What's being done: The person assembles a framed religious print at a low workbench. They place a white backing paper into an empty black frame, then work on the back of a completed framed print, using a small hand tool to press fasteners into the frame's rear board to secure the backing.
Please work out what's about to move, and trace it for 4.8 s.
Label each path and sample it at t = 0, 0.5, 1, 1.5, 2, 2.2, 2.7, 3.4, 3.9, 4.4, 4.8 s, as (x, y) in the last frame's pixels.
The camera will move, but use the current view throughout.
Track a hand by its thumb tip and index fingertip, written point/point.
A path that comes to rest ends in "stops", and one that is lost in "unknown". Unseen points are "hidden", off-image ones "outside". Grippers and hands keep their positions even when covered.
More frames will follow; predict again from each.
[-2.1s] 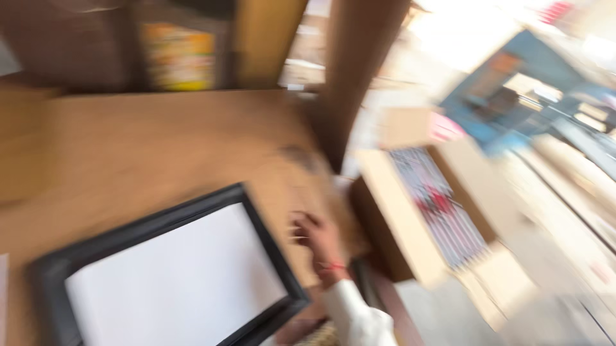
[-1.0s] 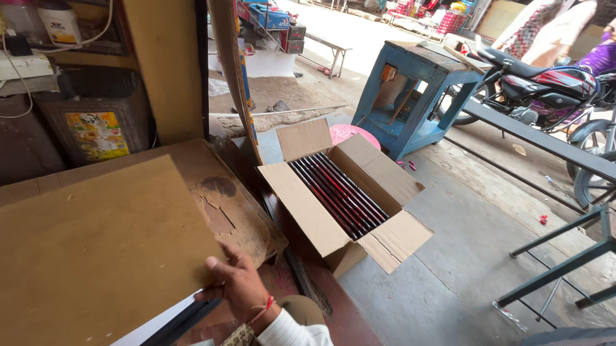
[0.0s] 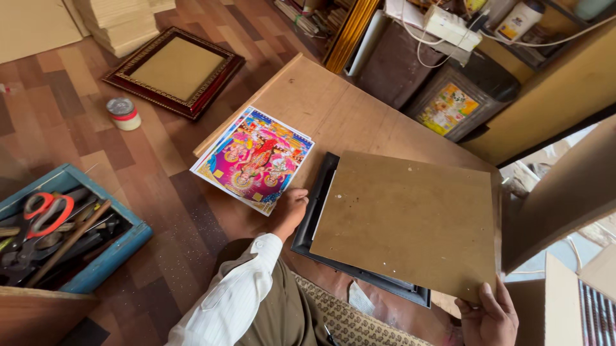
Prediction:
red and gold picture frame with black back: (361, 235) (365, 236) (371, 235) (364, 225) (361, 224) (361, 224) (358, 230) (409, 268) (389, 296) (388, 322) (379, 312)
brown hardboard backing board: (406, 223) (388, 221) (379, 222) (369, 221) (371, 222) (372, 221) (374, 220) hidden hidden hidden hidden
left hand: (311, 190)/(310, 182) (310, 194)/(313, 188) (317, 201)/(314, 189) (323, 206)/(318, 189) (322, 206)/(318, 192) (325, 201)/(315, 189) (335, 199)/(320, 188) (354, 217)/(352, 198) (338, 275)/(336, 251) (291, 263)/(300, 249) (305, 267)/(313, 247)
right hand: (486, 287)/(487, 267) (460, 280)/(463, 260) (447, 280)/(449, 262) (422, 278)/(423, 283) (422, 275)/(434, 274) (431, 251)/(440, 254) (415, 233)/(426, 237) (531, 328)/(541, 321) outside outside outside

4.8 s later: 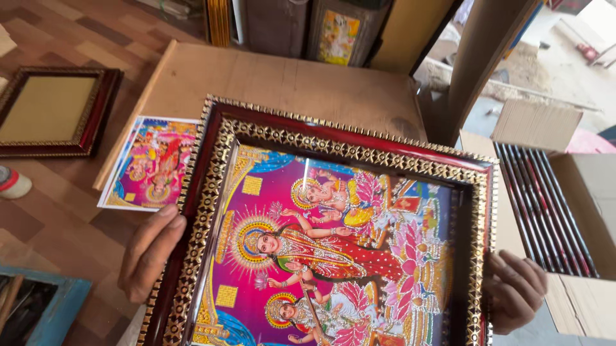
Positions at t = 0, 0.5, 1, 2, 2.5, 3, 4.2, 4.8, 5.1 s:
red and gold picture frame with black back: (332, 245) (321, 177) (305, 175) hidden hidden hidden hidden hidden hidden
brown hardboard backing board: hidden (320, 178) (302, 170) (298, 160) stops
left hand: (183, 239)/(176, 216) (256, 169)/(251, 164) (253, 171)/(234, 164) (307, 204)/(312, 196) (305, 207)/(310, 197) (303, 205)/(314, 195) (298, 206)/(308, 204) (301, 206)/(306, 204) (310, 209)/(306, 203)
right hand: (484, 273)/(500, 275) (382, 182)/(393, 178) (358, 176)/(367, 176) (297, 247)/(298, 242) (303, 245)/(300, 246) (315, 212)/(312, 209) (314, 213)/(314, 207) (321, 210)/(319, 206) (324, 288)/(319, 284)

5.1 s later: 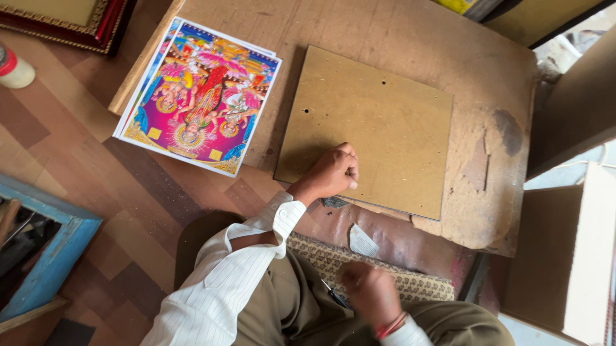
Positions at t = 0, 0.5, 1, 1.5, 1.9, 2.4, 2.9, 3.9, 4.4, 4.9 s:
small black-handled screwdriver: (334, 293) (338, 292) (411, 233) (394, 200) (388, 193) (387, 191) (387, 184) (380, 189) (389, 188) (382, 188)
right hand: (346, 271)/(342, 265) (338, 275)/(338, 270) (397, 234)/(406, 217) (386, 197)/(411, 180) (381, 196)/(408, 174) (378, 195)/(409, 173) (378, 188)/(413, 167) (370, 190)/(394, 179) (382, 189)/(414, 177) (374, 191)/(404, 176)

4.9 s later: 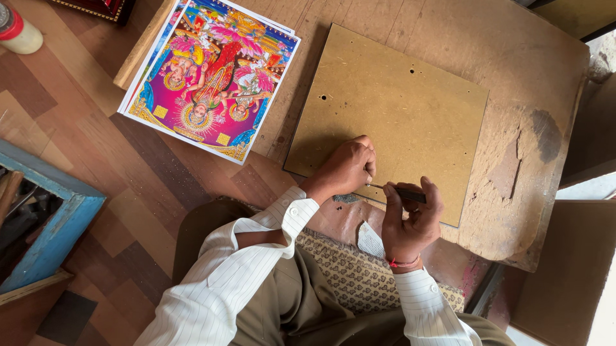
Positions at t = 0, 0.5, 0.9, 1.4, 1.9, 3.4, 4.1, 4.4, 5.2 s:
small black-handled screwdriver: (402, 192) (402, 193) (397, 191) (394, 188) (402, 179) (395, 186) (406, 182) (402, 182) (409, 187)
left hand: (368, 177)/(366, 176) (368, 177)/(365, 178) (369, 176)/(367, 177) (367, 174)/(369, 177) (361, 175)/(369, 183) (366, 172)/(371, 179) (377, 170)/(379, 180) (384, 169)/(385, 178) (390, 173)/(393, 175)
right hand: (390, 190)/(426, 178) (388, 189)/(424, 179) (385, 186)/(417, 175) (388, 186)/(411, 170) (405, 181)/(427, 153) (392, 183)/(407, 163) (400, 188)/(404, 182) (404, 187)/(403, 181) (408, 194)/(404, 185)

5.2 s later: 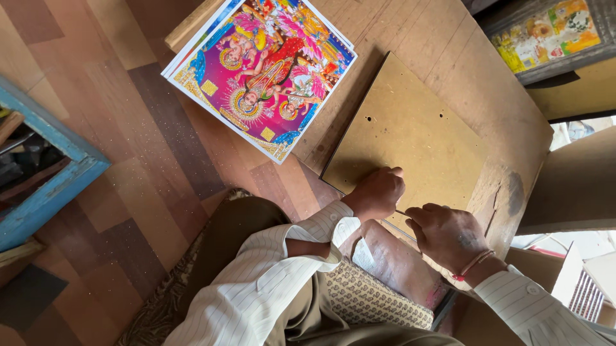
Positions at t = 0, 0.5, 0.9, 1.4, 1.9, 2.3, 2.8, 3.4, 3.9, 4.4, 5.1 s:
right hand: (409, 223)/(405, 214) (422, 234)/(406, 219) (412, 217)/(409, 218) (417, 229)/(409, 220) (410, 222)/(408, 216) (411, 219)/(410, 220) (413, 213)/(411, 210) (412, 219)/(411, 221) (415, 223)/(411, 219) (422, 228)/(412, 220) (414, 221)/(407, 214)

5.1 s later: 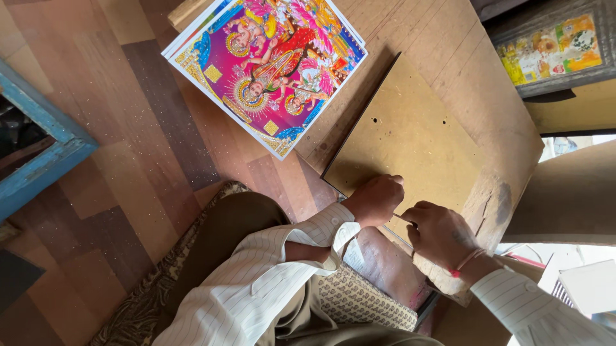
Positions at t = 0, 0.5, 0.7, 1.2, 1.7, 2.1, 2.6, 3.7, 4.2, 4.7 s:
brown hardboard backing board: (403, 155) (403, 155) (403, 155) (403, 155) (403, 155) (403, 155) (403, 155) (390, 137) (382, 135) (380, 138)
small black-handled screwdriver: (408, 220) (408, 219) (408, 220) (407, 222) (404, 221) (406, 221) (447, 229) (408, 217) (401, 213) (394, 215)
left hand: (387, 202)/(390, 206) (388, 203)/(390, 208) (386, 204)/(390, 208) (385, 204)/(388, 206) (384, 205)/(389, 208) (383, 206)/(388, 207) (373, 205)/(377, 207) (318, 200)/(319, 202) (325, 210)/(327, 209) (372, 213)/(374, 215)
right hand: (409, 226)/(402, 219) (411, 223)/(405, 221) (410, 223)/(405, 220) (409, 223)/(405, 223) (413, 235)/(403, 227) (405, 225)/(403, 222) (431, 239)/(439, 228) (393, 212)/(396, 213) (380, 211)/(385, 213) (373, 216)/(378, 219)

